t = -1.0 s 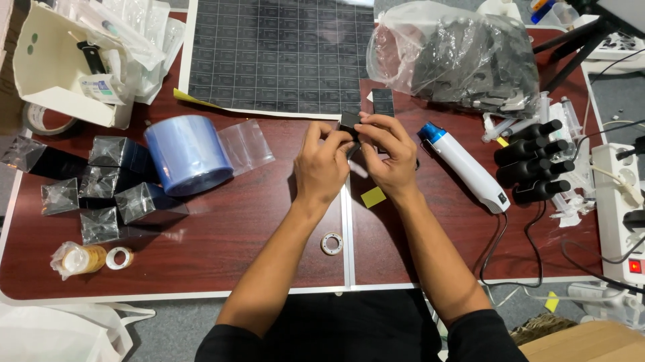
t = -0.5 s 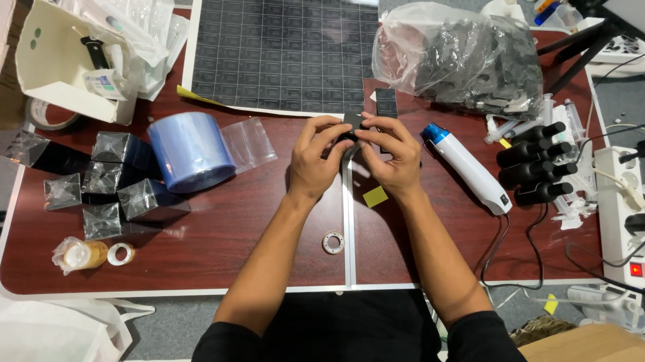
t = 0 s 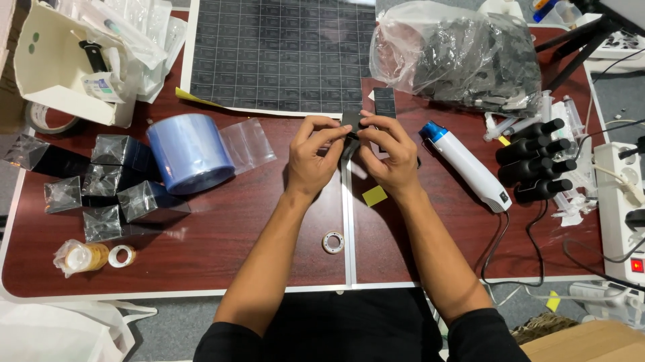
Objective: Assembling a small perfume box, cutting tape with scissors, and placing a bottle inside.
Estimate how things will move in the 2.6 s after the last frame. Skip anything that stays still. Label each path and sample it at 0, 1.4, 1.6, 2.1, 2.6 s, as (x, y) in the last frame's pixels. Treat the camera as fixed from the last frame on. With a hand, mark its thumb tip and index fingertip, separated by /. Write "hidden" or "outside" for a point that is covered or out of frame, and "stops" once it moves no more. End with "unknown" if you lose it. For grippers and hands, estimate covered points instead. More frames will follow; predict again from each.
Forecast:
small black perfume box: (349, 136) (349, 132) (350, 136) (348, 141) (345, 148)
left hand: (342, 135)/(351, 126) (349, 142)/(349, 138) (344, 143)/(347, 123) (344, 151)/(348, 125) (296, 126)/(289, 108)
right hand: (364, 134)/(359, 134) (358, 145)/(355, 144) (356, 142)/(356, 124) (353, 151)/(355, 124) (346, 163)/(370, 138)

